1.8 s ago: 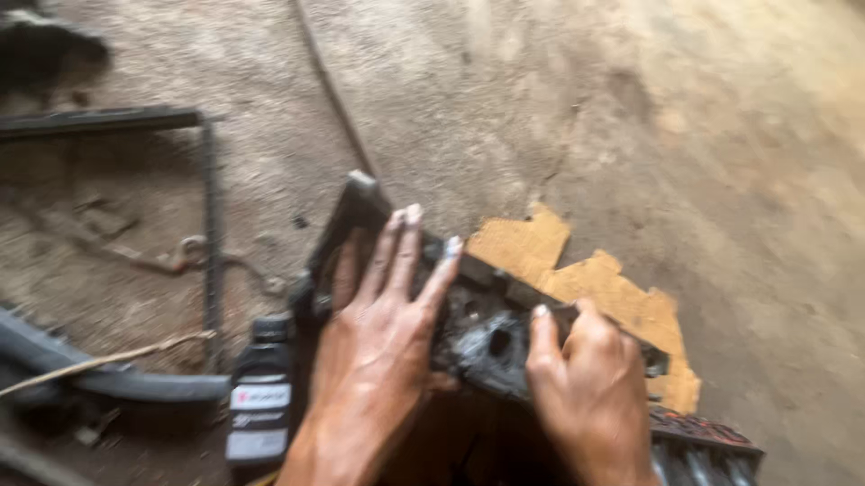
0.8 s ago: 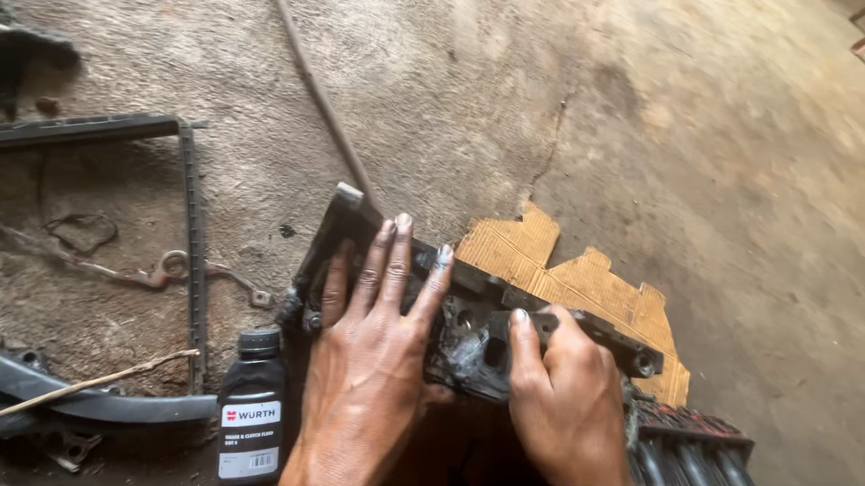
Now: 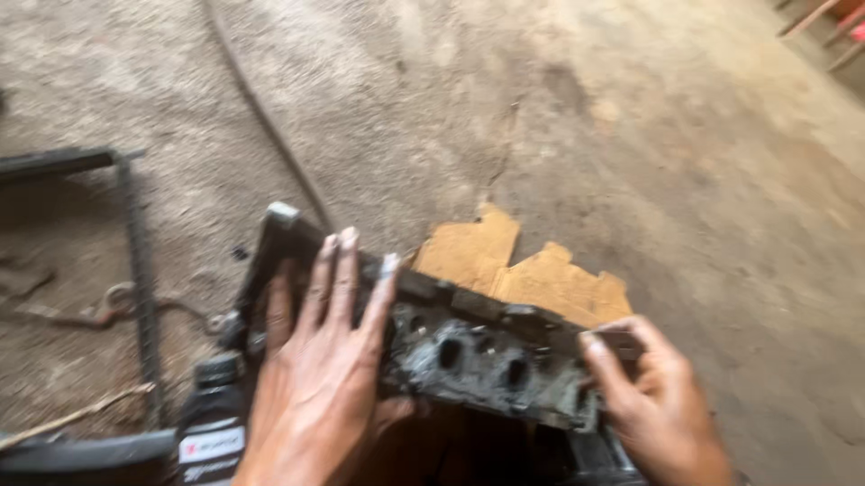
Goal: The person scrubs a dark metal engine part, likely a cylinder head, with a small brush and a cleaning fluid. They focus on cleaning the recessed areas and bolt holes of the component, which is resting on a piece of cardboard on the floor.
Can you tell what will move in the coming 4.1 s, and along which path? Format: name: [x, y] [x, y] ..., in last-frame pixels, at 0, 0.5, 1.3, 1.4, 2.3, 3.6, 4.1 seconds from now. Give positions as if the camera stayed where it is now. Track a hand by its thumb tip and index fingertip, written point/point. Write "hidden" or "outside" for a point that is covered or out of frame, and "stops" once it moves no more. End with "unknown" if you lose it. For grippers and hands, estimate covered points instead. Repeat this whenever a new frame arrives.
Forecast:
dark metal cylinder head: [424, 344] [430, 335] [437, 329] [434, 334] [438, 328] [431, 326] [430, 329]
small flat metal scraper: [608, 342] [570, 333] [546, 334] [572, 328] [569, 343] [571, 350] [575, 341]
left hand: [414, 409]/[380, 256] [443, 408]/[408, 262] [450, 400]/[409, 257] [458, 395]/[409, 255] [455, 397]/[415, 257] [473, 406]/[435, 261] [471, 402]/[433, 265]
right hand: [587, 344]/[584, 345] [555, 321]/[550, 339] [543, 332]/[544, 337] [561, 321]/[556, 325] [575, 359]/[578, 345] [569, 354]/[557, 354] [567, 340]/[558, 337]

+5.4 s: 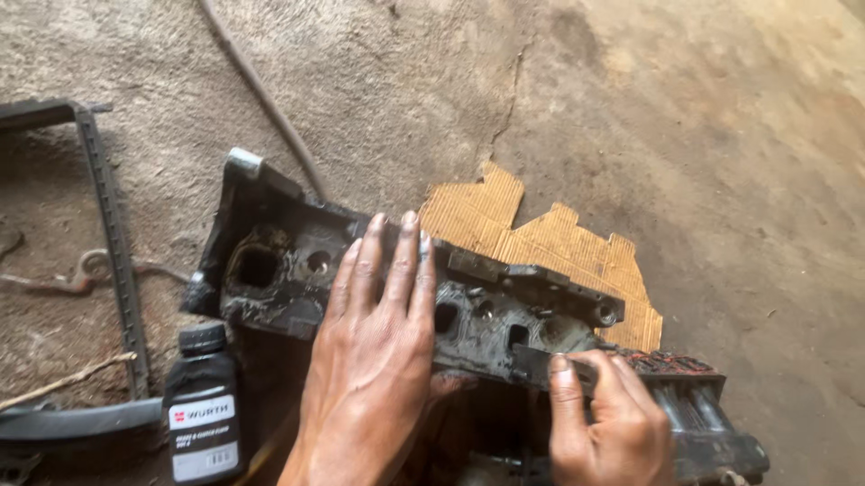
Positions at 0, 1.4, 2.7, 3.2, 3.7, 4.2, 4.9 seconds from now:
dark metal cylinder head: [414, 302] [407, 308] [408, 301] [412, 301] [395, 301] [402, 302] [451, 330]
small flat metal scraper: [551, 364] [542, 344] [566, 373] [582, 372] [583, 349] [592, 367] [650, 377]
left hand: [463, 381]/[416, 233] [456, 386]/[417, 240] [458, 375]/[415, 237] [470, 380]/[424, 239] [517, 391]/[469, 270] [527, 421]/[504, 278] [576, 471]/[533, 427]
right hand: [563, 364]/[569, 364] [555, 346]/[553, 341] [571, 361]/[582, 366] [592, 366]/[592, 371] [600, 355]/[590, 352] [600, 378]/[591, 377] [664, 397]/[643, 382]

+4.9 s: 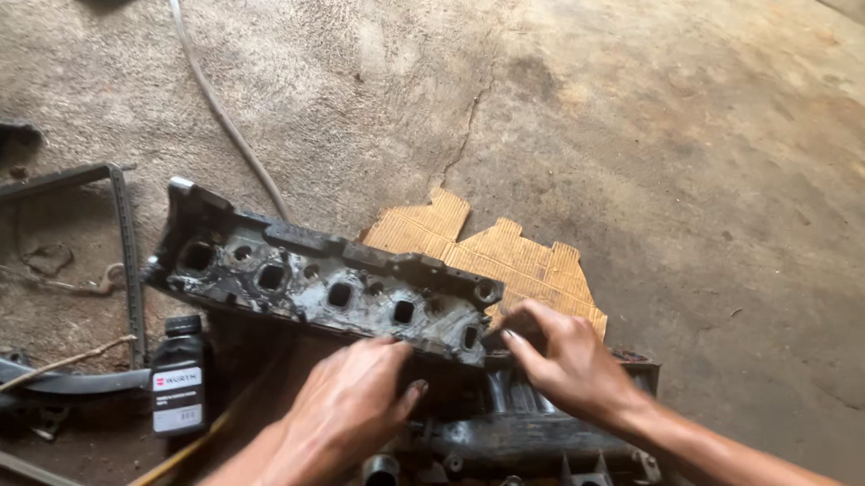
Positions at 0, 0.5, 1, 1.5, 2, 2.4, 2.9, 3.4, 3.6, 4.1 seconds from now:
dark metal cylinder head: [327, 286] [339, 299] [340, 294] [340, 301] [346, 299] [330, 298] [330, 298] [322, 304] [321, 309] [320, 312]
small flat metal scraper: [506, 331] [500, 341] [467, 346] [481, 352] [375, 356] [297, 373] [225, 336] hidden hidden hidden
left hand: [418, 388]/[400, 364] [461, 381]/[439, 373] [469, 388]/[485, 385] [451, 391]/[469, 395] [372, 359]/[399, 352] [315, 349]/[321, 350] [244, 328]/[224, 330] [174, 260]/[170, 245] [170, 267]/[161, 247] [160, 274]/[154, 253]
right hand: [512, 345]/[504, 336] [496, 339]/[498, 318] [468, 343]/[470, 328] [484, 353]/[482, 337] [400, 385]/[393, 341] [358, 333]/[344, 300] [354, 320]/[320, 293] [334, 323]/[314, 301] [331, 322]/[310, 302] [325, 317]/[304, 297]

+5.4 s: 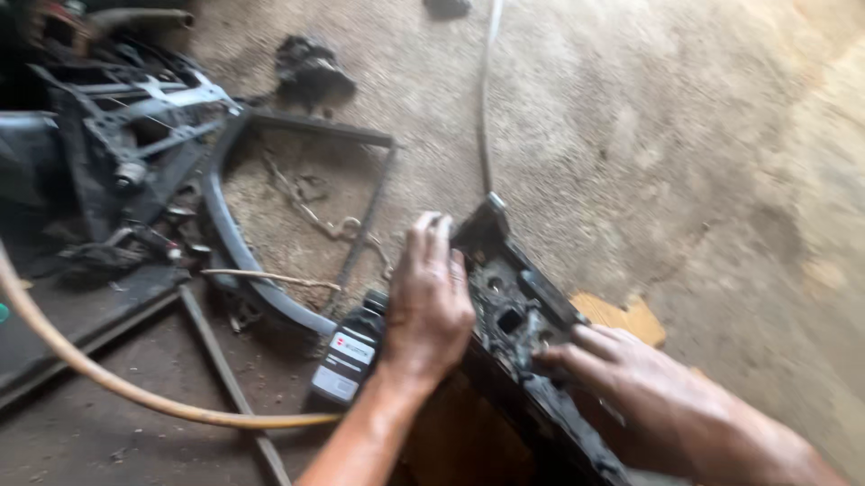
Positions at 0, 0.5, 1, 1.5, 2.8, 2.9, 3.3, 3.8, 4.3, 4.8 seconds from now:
dark metal cylinder head: [554, 364] [542, 368] [539, 367] [538, 378] [542, 380] [546, 377] [546, 376] [545, 377] [545, 376] [550, 360]
small flat metal scraper: [557, 358] [507, 277] [504, 303] [499, 321] [511, 301] [509, 279] [509, 284] [518, 306] [522, 319] [513, 337]
left hand: [448, 254]/[440, 218] [434, 251]/[434, 222] [434, 249]/[433, 219] [436, 250]/[434, 215] [438, 257]/[439, 224] [434, 257]/[436, 225] [436, 268]/[437, 235] [438, 266]/[438, 234] [435, 262]/[438, 226] [433, 257]/[436, 223]
right hand: [571, 417]/[535, 358] [496, 291]/[508, 287] [499, 319]/[514, 316] [501, 325]/[504, 315] [494, 299]/[502, 290] [495, 301]/[505, 295] [495, 300]/[504, 291] [504, 326]/[510, 310] [519, 344]/[531, 333] [526, 332]/[524, 340]

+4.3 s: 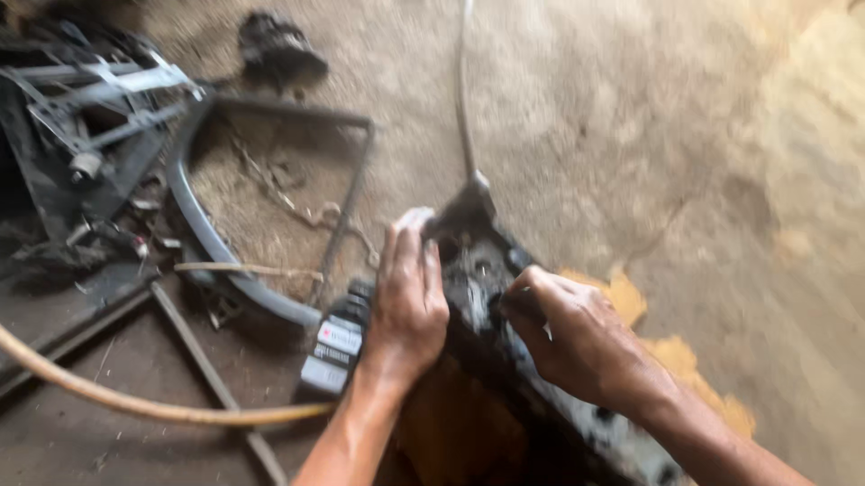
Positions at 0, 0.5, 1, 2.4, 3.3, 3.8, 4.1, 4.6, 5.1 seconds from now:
dark metal cylinder head: [545, 355] [548, 339] [553, 348] [503, 318] [507, 330] [522, 335] [524, 336] [517, 318] [517, 323]
small flat metal scraper: [519, 301] [511, 319] [516, 306] [516, 277] [497, 261] [497, 258] [499, 261] [464, 253] [478, 240]
left hand: [430, 250]/[431, 214] [427, 245]/[428, 211] [433, 247]/[431, 215] [398, 244]/[401, 216] [430, 242]/[432, 211] [422, 248]/[430, 219] [415, 244]/[423, 213] stops
right hand: [517, 325]/[529, 313] [523, 313]/[523, 322] [513, 317]/[523, 320] [501, 290]/[504, 294] [485, 271]/[493, 280] [479, 271]/[482, 270] [491, 272]/[490, 265] [453, 272]/[451, 262] [462, 261]/[456, 256]

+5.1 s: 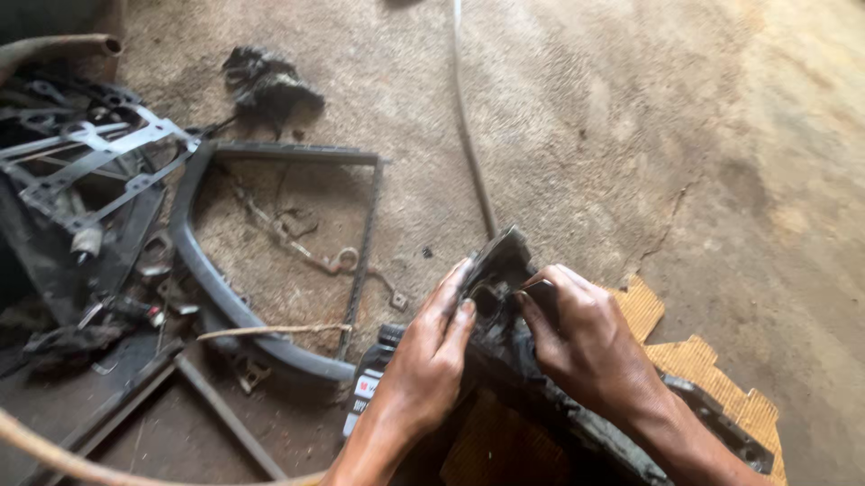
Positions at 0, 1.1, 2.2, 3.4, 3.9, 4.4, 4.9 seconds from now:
small flat metal scraper: [530, 292] [506, 294] [532, 258] [498, 270] [492, 273] [495, 268] [526, 277]
left hand: [466, 303]/[466, 261] [451, 301]/[467, 267] [448, 303]/[456, 271] [458, 327]/[449, 281] [465, 334]/[454, 283] [465, 338]/[456, 289] [461, 339]/[441, 290]
right hand: [514, 315]/[509, 311] [500, 308]/[497, 303] [530, 270]/[527, 268] [486, 279]/[492, 288] [483, 283]/[480, 289] [494, 276]/[485, 282] [528, 292]/[520, 295]

